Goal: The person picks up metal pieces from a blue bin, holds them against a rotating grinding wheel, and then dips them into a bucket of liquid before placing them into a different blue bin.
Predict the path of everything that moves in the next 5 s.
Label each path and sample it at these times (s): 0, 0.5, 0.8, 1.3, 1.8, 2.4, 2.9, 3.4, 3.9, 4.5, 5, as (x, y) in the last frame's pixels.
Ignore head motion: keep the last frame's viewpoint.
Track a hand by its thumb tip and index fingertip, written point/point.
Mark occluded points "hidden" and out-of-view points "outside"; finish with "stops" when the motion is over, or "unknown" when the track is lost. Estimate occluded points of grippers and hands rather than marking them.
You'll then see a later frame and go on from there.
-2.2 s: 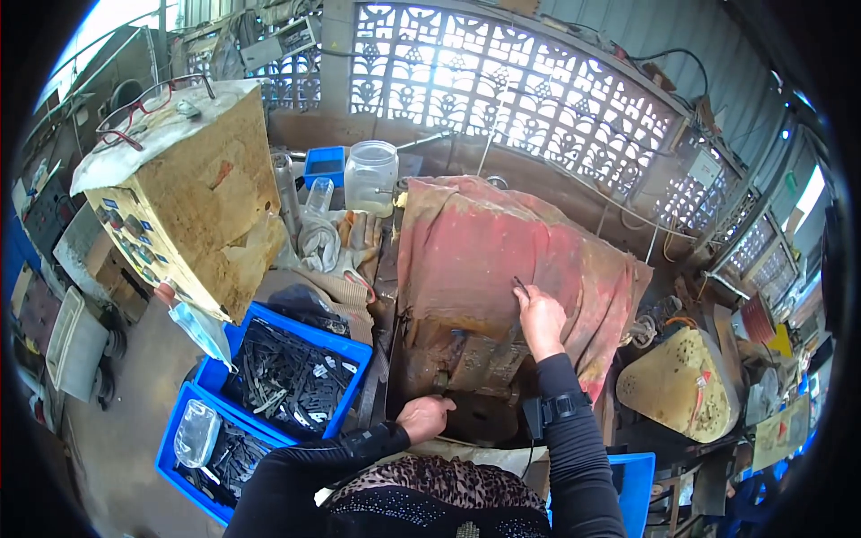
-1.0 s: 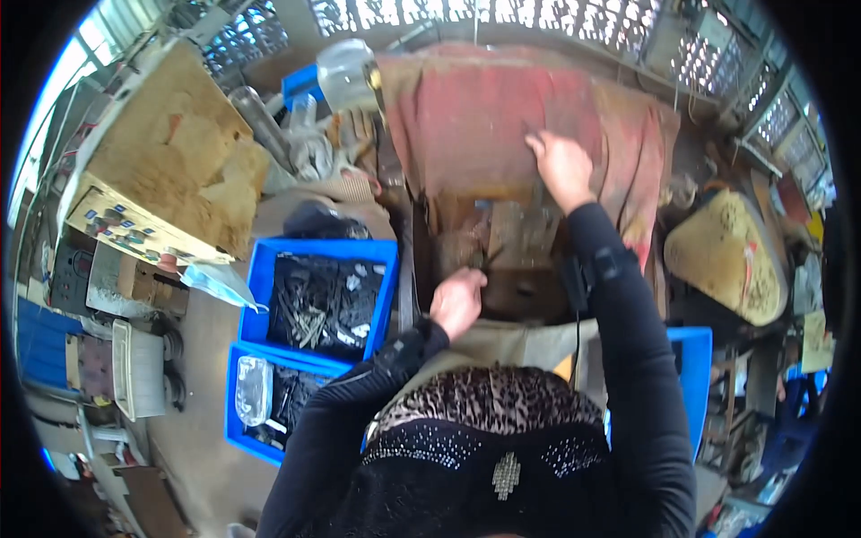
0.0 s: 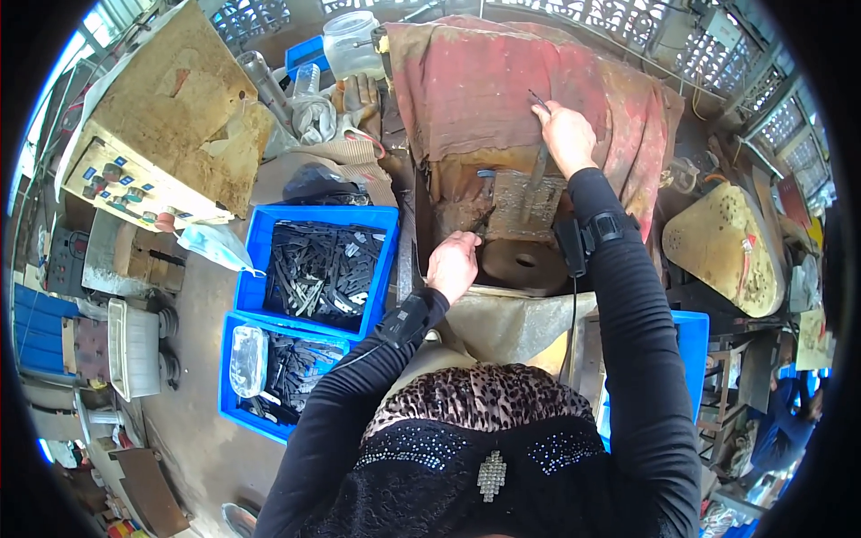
hinged rusty clamp plate with lever handle: (530, 196) (530, 212) (539, 253) (538, 271) (536, 270) (536, 270) (536, 270) (536, 267) (534, 213) (535, 196) (531, 200)
bunch of dark metal blades: (540, 101) (571, 167) (561, 315) (548, 346) (590, 256) (554, 344) (540, 351) (544, 346) (578, 130) (574, 99) (589, 210)
flat dark metal blade: (479, 225) (480, 209) (494, 196) (478, 217) (552, 247) (513, 231) (516, 235) (512, 232) hidden hidden hidden
left hand: (467, 249)/(475, 243) (463, 244)/(477, 227) (475, 222)/(483, 211) (481, 243)/(475, 247) (548, 276)/(545, 272) (490, 234)/(504, 229) (476, 237)/(504, 232) (477, 234)/(495, 217) (468, 259)/(472, 251) (477, 259)/(477, 257) (327, 283)/(330, 266)
right hand: (534, 108)/(547, 112) (557, 169)/(562, 165) (550, 320)/(554, 302) (539, 357)/(541, 341) (581, 249)/(579, 241) (538, 360)/(536, 334) (534, 360)/(533, 341) (549, 347)/(545, 325) (563, 139)/(563, 130) (563, 107)/(565, 99) (590, 221)/(585, 216)

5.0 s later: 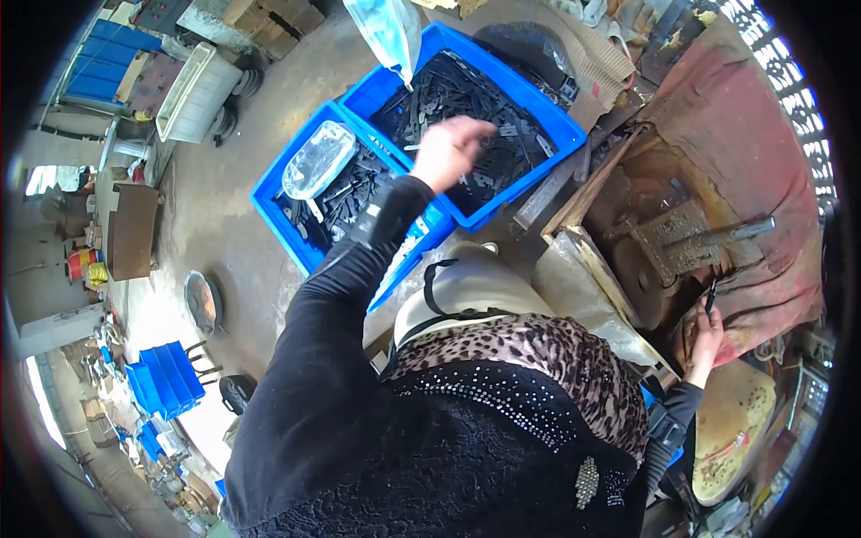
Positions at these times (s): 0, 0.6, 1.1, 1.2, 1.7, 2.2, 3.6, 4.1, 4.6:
bunch of dark metal blades: (710, 296) (702, 304) (701, 304) (700, 303) (699, 301) (697, 303) (693, 296) (681, 296) (696, 302)
flat dark metal blade: hidden hidden hidden hidden hidden hidden (371, 165) (665, 209) (658, 224)
left hand: (473, 145)/(490, 133) (355, 183)/(358, 177) (387, 201)/(385, 188) (376, 200)/(369, 193) (386, 210)/(386, 202) (367, 164)/(368, 169) (364, 191)/(364, 172) (624, 212)/(646, 220) (625, 231)/(630, 228)
right hand: (704, 305)/(703, 296) (692, 312)/(692, 306) (692, 310)/(693, 302) (691, 310)/(692, 302) (689, 311)/(689, 304) (689, 311)/(689, 304) (682, 306)/(682, 300) (674, 304)/(679, 298) (689, 310)/(690, 305)

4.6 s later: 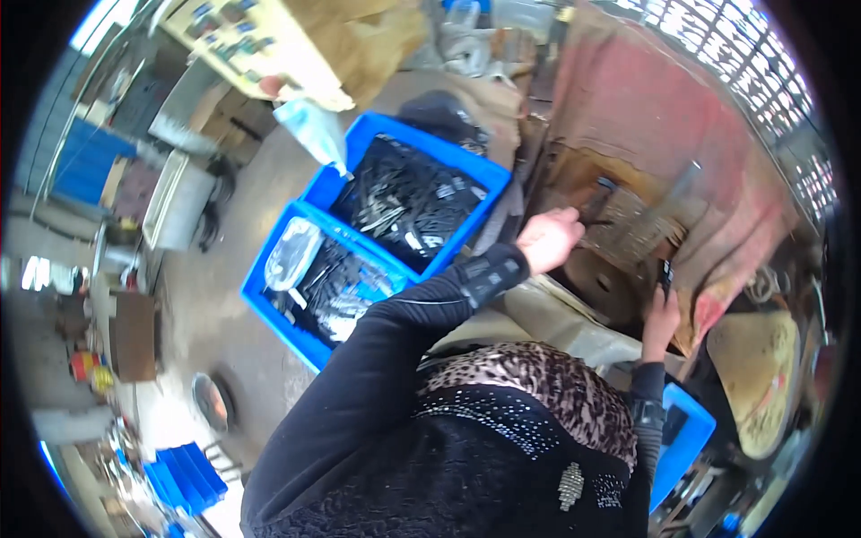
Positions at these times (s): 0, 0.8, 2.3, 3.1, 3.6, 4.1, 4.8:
left hand: (565, 243)/(568, 238) (549, 238)/(551, 240) (309, 299)/(303, 298) (325, 290)/(324, 295) (332, 290)/(328, 289) (338, 300)/(333, 301) (335, 285)/(333, 285)

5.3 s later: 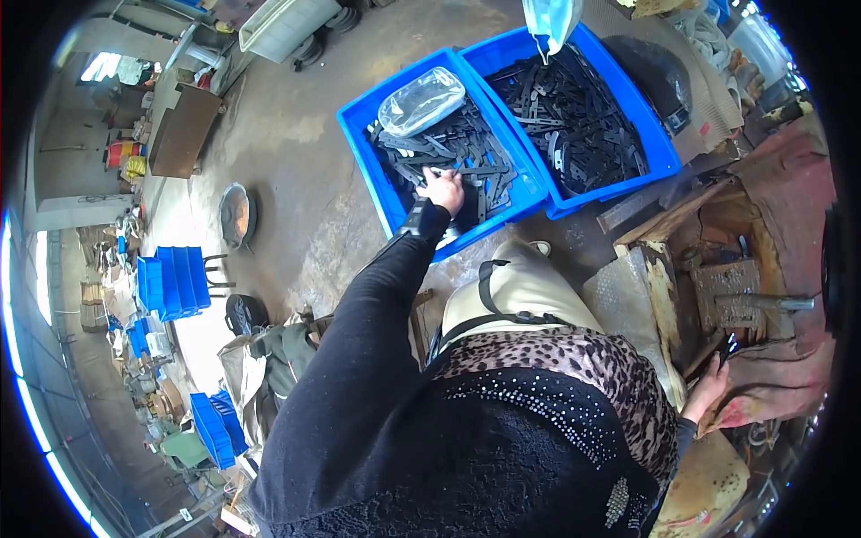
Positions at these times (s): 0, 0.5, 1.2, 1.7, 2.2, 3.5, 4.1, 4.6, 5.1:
bunch of dark metal blades: (725, 350) (725, 356) (723, 356) (726, 348) (725, 344) (785, 365) (807, 295) (809, 292) (810, 287)
flat dark metal blade: hidden hidden hidden (416, 167) (443, 142) (651, 135) (715, 256) (716, 248) (716, 245)
shiny slotted metal blade: hidden hidden hidden (439, 175) (472, 138) hidden hidden hidden hidden
left hand: (459, 181)/(457, 177) (407, 150)/(412, 159) (416, 156)/(419, 161) (430, 180)/(432, 179) (460, 158)/(461, 156) (640, 134)/(634, 151) (696, 248)/(712, 245) (686, 241)/(705, 255) (681, 242)/(699, 251)
right hand: (716, 355)/(715, 353) (716, 360)/(716, 360) (715, 360)/(717, 361) (717, 354)/(718, 351) (715, 350)/(717, 346) (773, 359)/(772, 356) (804, 290)/(806, 294) (804, 285)/(802, 286) (805, 283)/(803, 285)

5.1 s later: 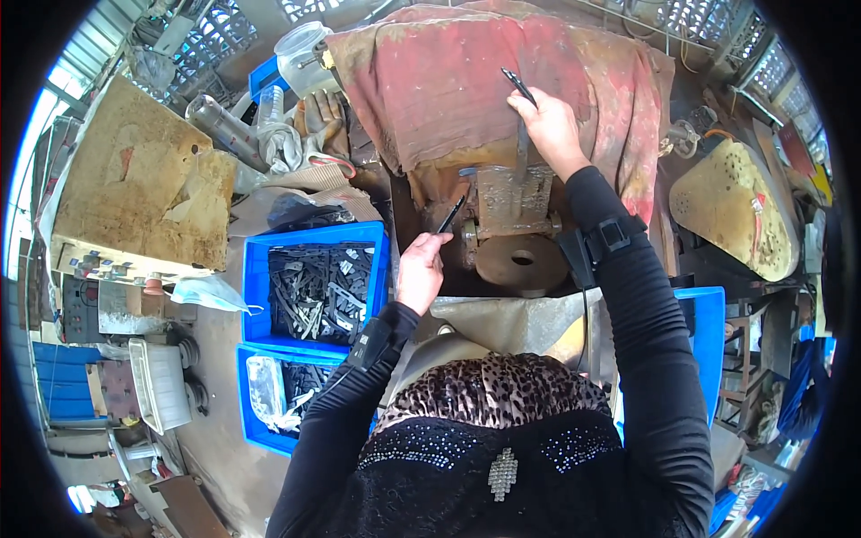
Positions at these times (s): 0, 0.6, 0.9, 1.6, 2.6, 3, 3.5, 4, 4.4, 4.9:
hinged rusty clamp plate with lever handle: (518, 188) (523, 227) (529, 262) (530, 271) (530, 271) (530, 271) (531, 274) (521, 215) (525, 191) (527, 190)
bunch of dark metal blades: (521, 89) (558, 237) (538, 343) (579, 261) (554, 350) (553, 353) (548, 358) (573, 189) (555, 87) (559, 74)
flat dark metal blade: (451, 217) (463, 187) (470, 212) hidden (507, 232) (510, 229) (513, 233) hidden hidden hidden
left hand: (434, 257)/(448, 239) (441, 226)/(461, 206) (470, 232)/(461, 234) (505, 245)/(494, 249) (471, 236)/(495, 228) (469, 239)/(496, 226) (475, 240)/(495, 231) (451, 263)/(458, 240) (436, 279)/(443, 256) (294, 321)/(292, 309)
right hand: (512, 100)/(518, 98) (546, 248)/(551, 231) (545, 351)/(544, 335) (572, 246)/(566, 253) (535, 371)/(536, 343) (534, 369)/(535, 343) (537, 368)/(538, 347) (552, 204)/(555, 191) (537, 100)/(537, 93) (549, 88)/(547, 80)

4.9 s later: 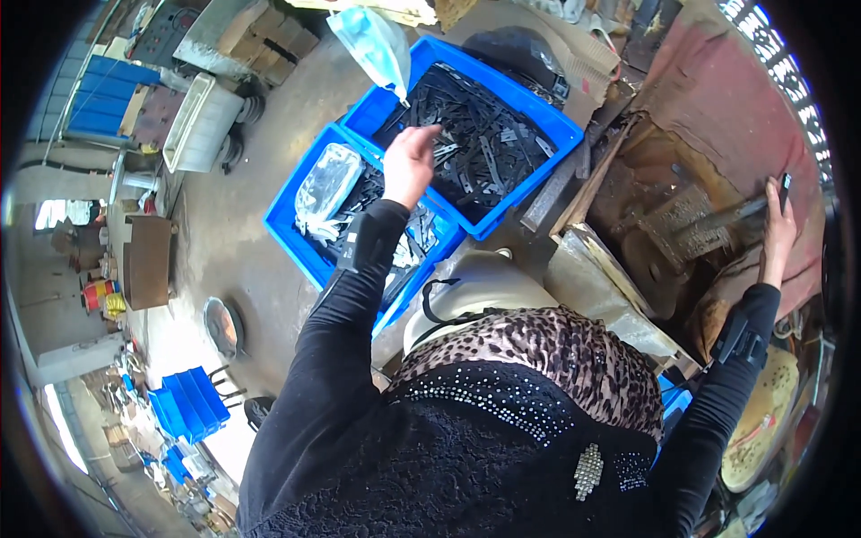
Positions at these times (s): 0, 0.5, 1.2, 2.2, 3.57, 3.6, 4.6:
bunch of dark metal blades: (783, 192) (707, 270) (686, 281) (692, 275) (691, 285) (690, 284) (771, 182)
flat dark metal blade: hidden hidden hidden (408, 142) (701, 234) (702, 235) (643, 215)
left hand: (429, 143)/(439, 131) (386, 172)/(380, 178) (391, 224)/(389, 210) (405, 171)/(411, 168) (680, 261)/(674, 260) (681, 264)/(676, 262) (609, 222)/(632, 221)
right hand: (771, 191)/(771, 183) (697, 274)/(695, 274) (675, 290)/(676, 274) (680, 280)/(682, 277) (690, 299)/(680, 289) (689, 299)/(677, 290) (760, 178)/(761, 180)

